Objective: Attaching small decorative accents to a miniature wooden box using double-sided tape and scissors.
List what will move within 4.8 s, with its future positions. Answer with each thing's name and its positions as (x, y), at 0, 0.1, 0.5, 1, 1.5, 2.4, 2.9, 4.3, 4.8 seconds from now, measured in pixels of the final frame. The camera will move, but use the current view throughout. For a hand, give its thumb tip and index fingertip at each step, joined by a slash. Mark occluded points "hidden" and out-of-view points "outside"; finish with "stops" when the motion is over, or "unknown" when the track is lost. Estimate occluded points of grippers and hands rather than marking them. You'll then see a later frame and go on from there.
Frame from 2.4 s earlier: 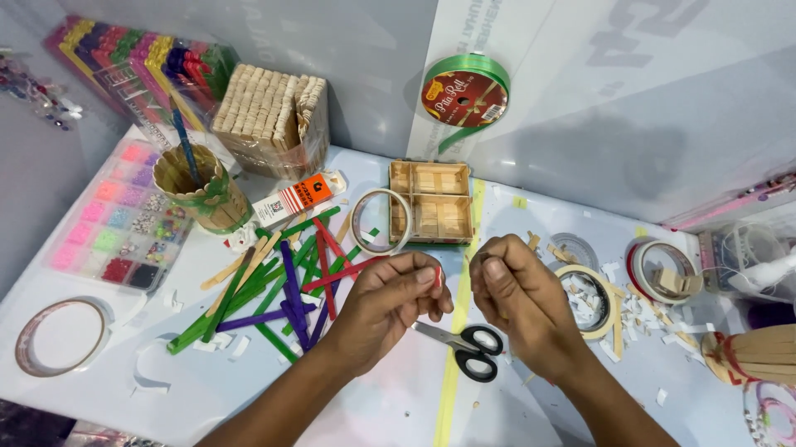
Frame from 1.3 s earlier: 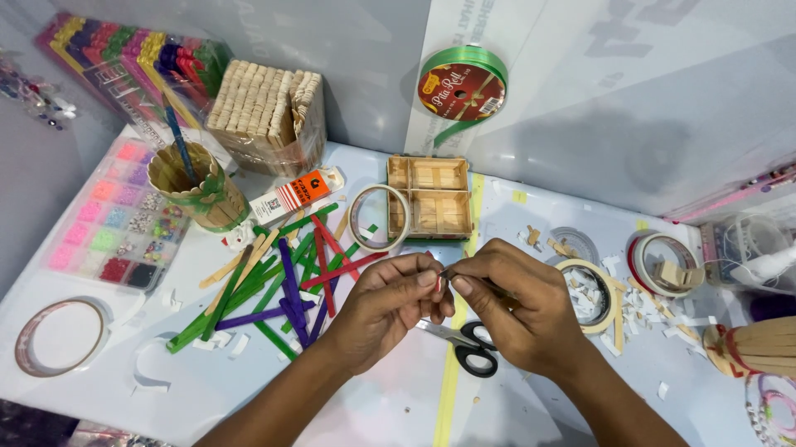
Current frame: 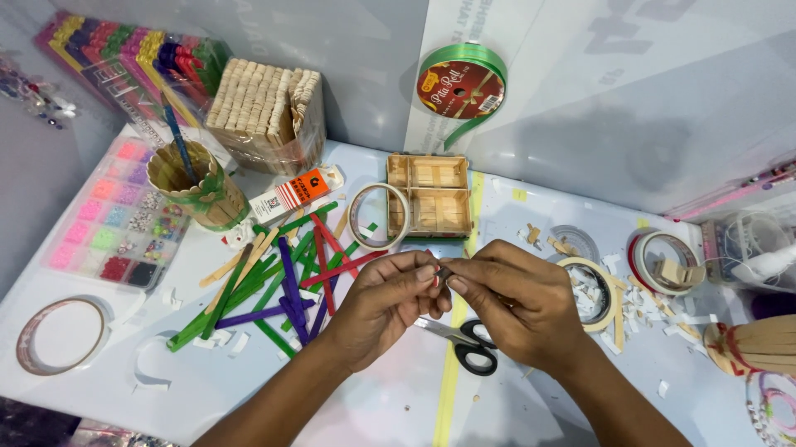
craft knife with yellow end: (483, 288) (483, 288) (483, 286) (489, 286) (486, 288) (485, 288) (493, 289) (499, 283) (492, 290)
small red accent with white tape backing: (437, 279) (437, 279) (436, 277) (440, 275) (438, 277) (437, 277) (442, 277) (453, 280) (451, 282)
left hand: (432, 272)/(441, 280) (432, 273)/(440, 278) (432, 272)/(437, 282) (434, 277)/(442, 282) (433, 273)/(437, 282) (432, 272)/(441, 278) (437, 274)/(441, 287) (448, 282)/(447, 283) (444, 284)/(440, 286)
right hand: (456, 280)/(446, 258) (457, 283)/(444, 259) (457, 279)/(448, 255) (460, 287)/(446, 260) (458, 279)/(450, 255) (456, 284)/(446, 257) (461, 291)/(448, 262) (458, 282)/(458, 289) (459, 284)/(465, 292)

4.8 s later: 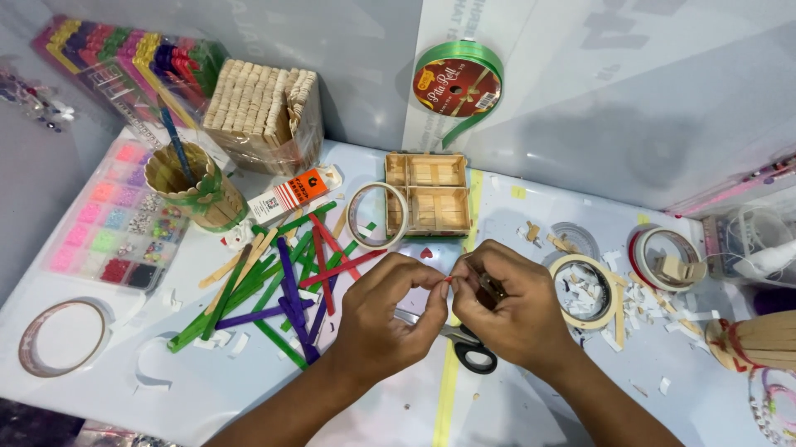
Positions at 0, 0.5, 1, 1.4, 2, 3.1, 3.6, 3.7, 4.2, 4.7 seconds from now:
craft knife with yellow end: (490, 288) (484, 285) (505, 283) (507, 287) (518, 284) (518, 285) (518, 284) (519, 283) (524, 257) (501, 326)
small red accent with white tape backing: (449, 281) (449, 278) (439, 270) (446, 288) (448, 298) (450, 302) (448, 298) (448, 298) (434, 263) (421, 248)
left hand: (442, 282)/(437, 284) (441, 284)/(438, 280) (435, 271)/(434, 273) (436, 285)/(444, 289) (443, 297)/(451, 300) (442, 297)/(453, 305) (442, 297)/(453, 300) (443, 299)/(454, 302) (429, 268)/(435, 270) (419, 249)/(415, 246)
right hand: (457, 282)/(463, 290) (464, 277)/(464, 276) (467, 272)/(462, 283) (490, 287)/(456, 253) (481, 305)/(480, 301) (485, 303)/(481, 299) (477, 304)/(478, 300) (476, 301)/(477, 301) (501, 247)/(494, 240) (486, 292)/(485, 302)

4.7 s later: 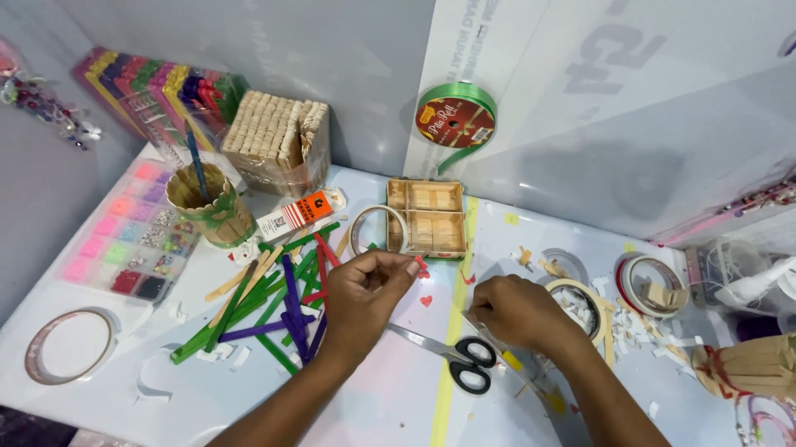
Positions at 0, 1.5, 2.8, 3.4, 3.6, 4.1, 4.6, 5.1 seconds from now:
craft knife with yellow end: (495, 344) hidden (475, 294) (470, 299) (469, 302) (474, 270) (489, 284) (489, 299)
small red accent with white tape backing: (420, 264) (439, 281) (437, 280) (440, 285) (440, 288) (435, 283) (337, 220) (373, 227)
left hand: (419, 266)/(415, 263) (437, 283)/(445, 274) (436, 285)/(439, 281) (439, 285)/(442, 289) (438, 287)/(438, 291) (434, 289)/(432, 292) (333, 223)/(338, 224) (374, 234)/(374, 232)
right hand: (480, 311)/(480, 320) (443, 291)/(449, 289) (463, 296)/(457, 275) (451, 295)/(445, 278) (450, 295)/(441, 284) (465, 270)/(459, 249) (406, 261)/(400, 254) (408, 274)/(405, 264)

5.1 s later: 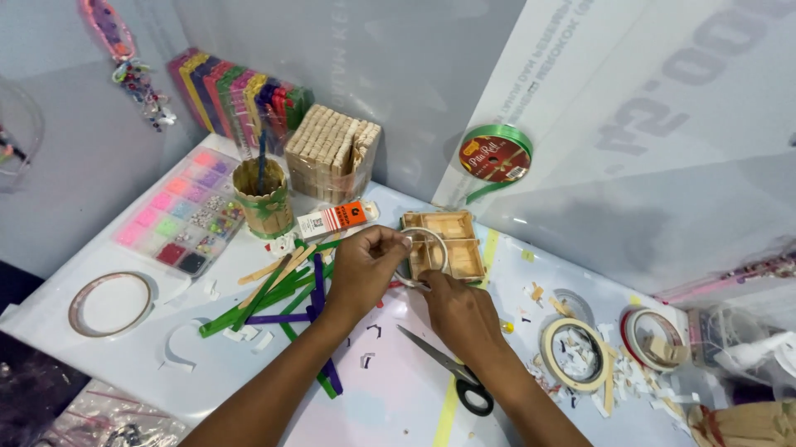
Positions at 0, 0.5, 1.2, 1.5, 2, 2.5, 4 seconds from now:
craft knife with yellow end: (502, 324) (478, 277) (489, 296) (494, 306) (477, 321) hidden (490, 342)
small red accent with white tape backing: (409, 238) (417, 248) (454, 283) (466, 302) (472, 313) stops
thin white double-sided tape roll: (420, 257) (471, 236) (551, 313) stops
left hand: (410, 245)/(409, 243) (410, 248)/(414, 252) (444, 283)/(451, 283) (463, 304)/(467, 303) (470, 315)/(475, 319) stops
right hand: (429, 289)/(427, 280) (461, 274)/(459, 262) (505, 328)/(523, 314) (497, 319)/(489, 290) (476, 333)/(475, 302) (473, 328)/(466, 299) (479, 330)/(477, 316)

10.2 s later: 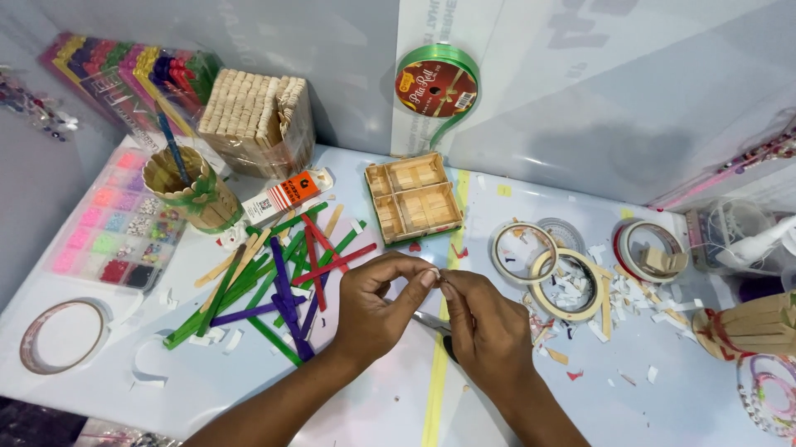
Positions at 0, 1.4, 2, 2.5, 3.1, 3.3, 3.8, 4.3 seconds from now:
craft knife with yellow end: (461, 300) (467, 270) (461, 300) (460, 298) (508, 281) (509, 282) (510, 284) (512, 288)
right hand: (449, 289)/(442, 277) (468, 263)/(467, 253) (448, 287)/(445, 282) (449, 282)/(447, 283) (476, 274)/(454, 272) (474, 273)/(453, 271) (475, 273)/(460, 269) (472, 271)/(460, 267)

